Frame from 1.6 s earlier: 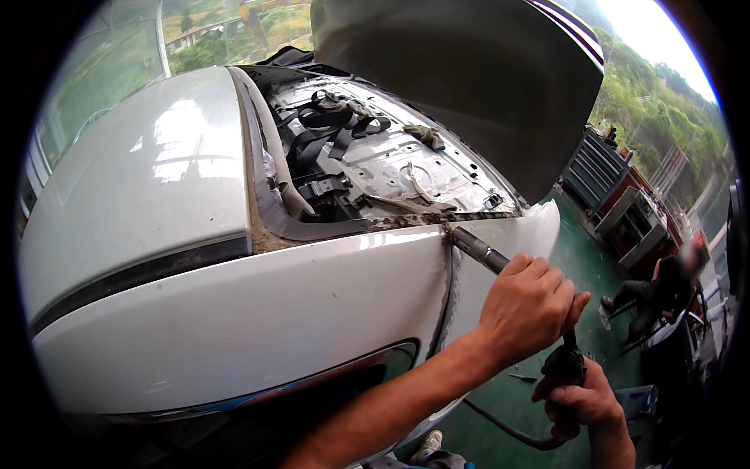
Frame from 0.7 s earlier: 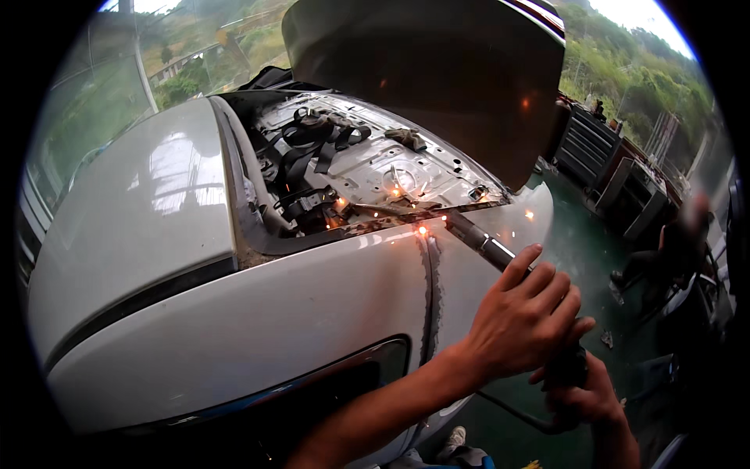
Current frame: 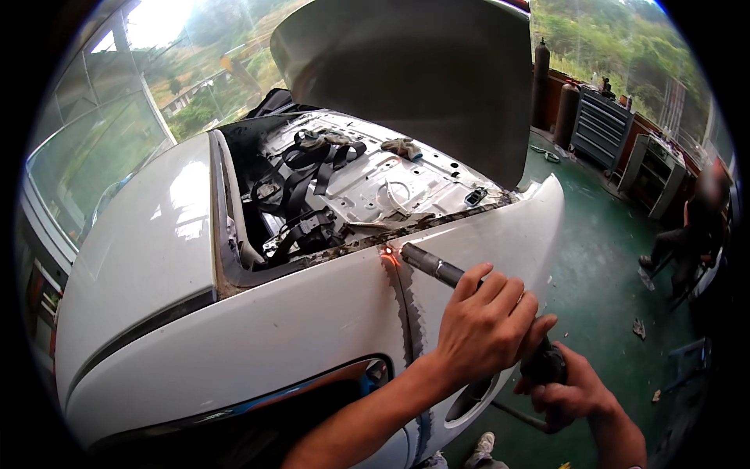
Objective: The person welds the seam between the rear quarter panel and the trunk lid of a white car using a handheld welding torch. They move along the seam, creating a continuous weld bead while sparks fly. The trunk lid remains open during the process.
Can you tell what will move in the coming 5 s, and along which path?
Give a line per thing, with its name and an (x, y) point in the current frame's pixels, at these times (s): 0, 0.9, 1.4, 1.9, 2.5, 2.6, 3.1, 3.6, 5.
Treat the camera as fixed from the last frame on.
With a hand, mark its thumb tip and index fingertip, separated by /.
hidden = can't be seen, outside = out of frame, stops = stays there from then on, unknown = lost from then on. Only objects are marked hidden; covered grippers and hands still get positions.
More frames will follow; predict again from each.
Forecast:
welding torch with black handle: (509, 308) (503, 286) (512, 278) (515, 277) (518, 290) (519, 288) (514, 290) (516, 288) (551, 334)
left hand: (544, 316)/(525, 307) (549, 286)/(520, 289) (550, 272)/(525, 281) (553, 272)/(528, 280) (555, 289)/(528, 296) (553, 286)/(526, 295) (548, 287)/(521, 298) (545, 282)/(520, 296) (521, 441)/(524, 425)
right hand: (533, 392)/(531, 369) (551, 370)/(545, 349) (563, 362)/(556, 339) (565, 362)/(557, 339) (556, 378)/(551, 354) (555, 378)/(551, 353) (547, 378)/(544, 354) (549, 378)/(544, 353) (561, 406)/(560, 386)

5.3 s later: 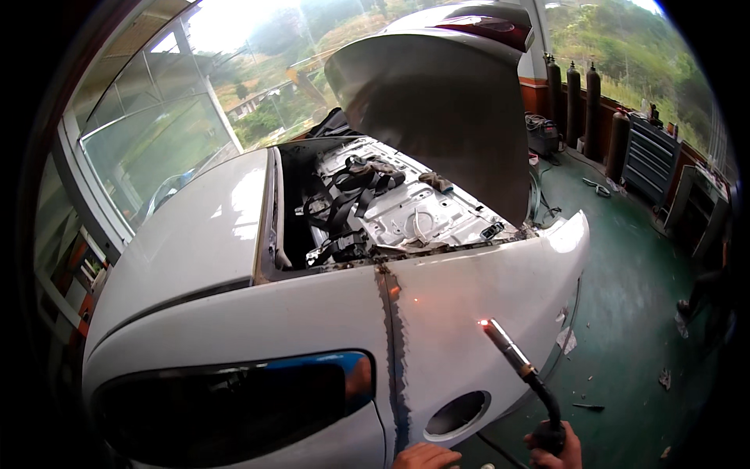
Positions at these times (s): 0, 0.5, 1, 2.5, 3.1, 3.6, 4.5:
welding torch with black handle: (539, 387) (495, 419) (473, 429) (459, 366) (446, 366) (443, 366) (450, 369)
left hand: (458, 468)/(459, 457) (503, 465)/(504, 455) (506, 436)/(498, 423) (464, 370)/(449, 376) (457, 369)/(446, 375) (457, 364)/(443, 371) (462, 375)/(441, 375)
right hand: (534, 452)/(540, 428) outside/(520, 442) outside/(506, 448) (436, 448)/(459, 432) (417, 449)/(444, 436) (415, 443)/(437, 433) (428, 450)/(448, 436)

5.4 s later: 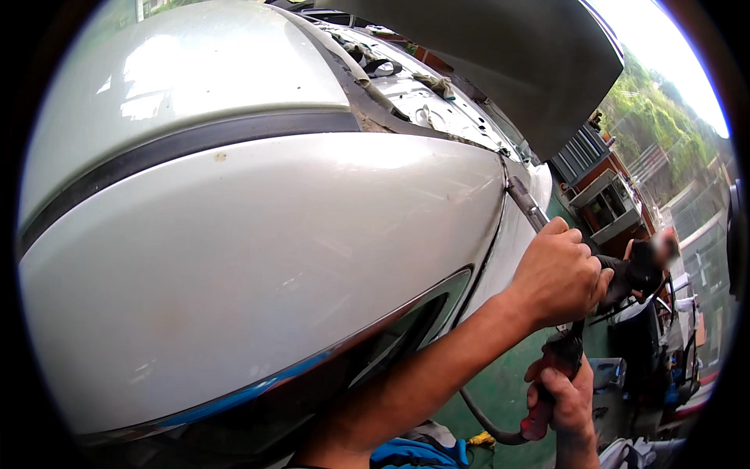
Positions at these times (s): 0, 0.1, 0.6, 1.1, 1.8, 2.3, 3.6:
welding torch with black handle: (570, 276) (569, 275) (571, 280) (574, 310) (585, 337) (691, 299) (511, 215)
left hand: (605, 275)/(576, 283) (606, 274)/(576, 282) (606, 281)/(575, 287) (608, 312)/(597, 306) (539, 362)/(532, 358) (498, 377)/(484, 375) (538, 355)/(534, 363)
right hand: (547, 370)/(550, 355) (547, 370)/(550, 355) (544, 374)/(548, 355) (536, 393)/(543, 372) (580, 378)/(580, 362) (677, 313)/(676, 312) (519, 230)/(518, 231)

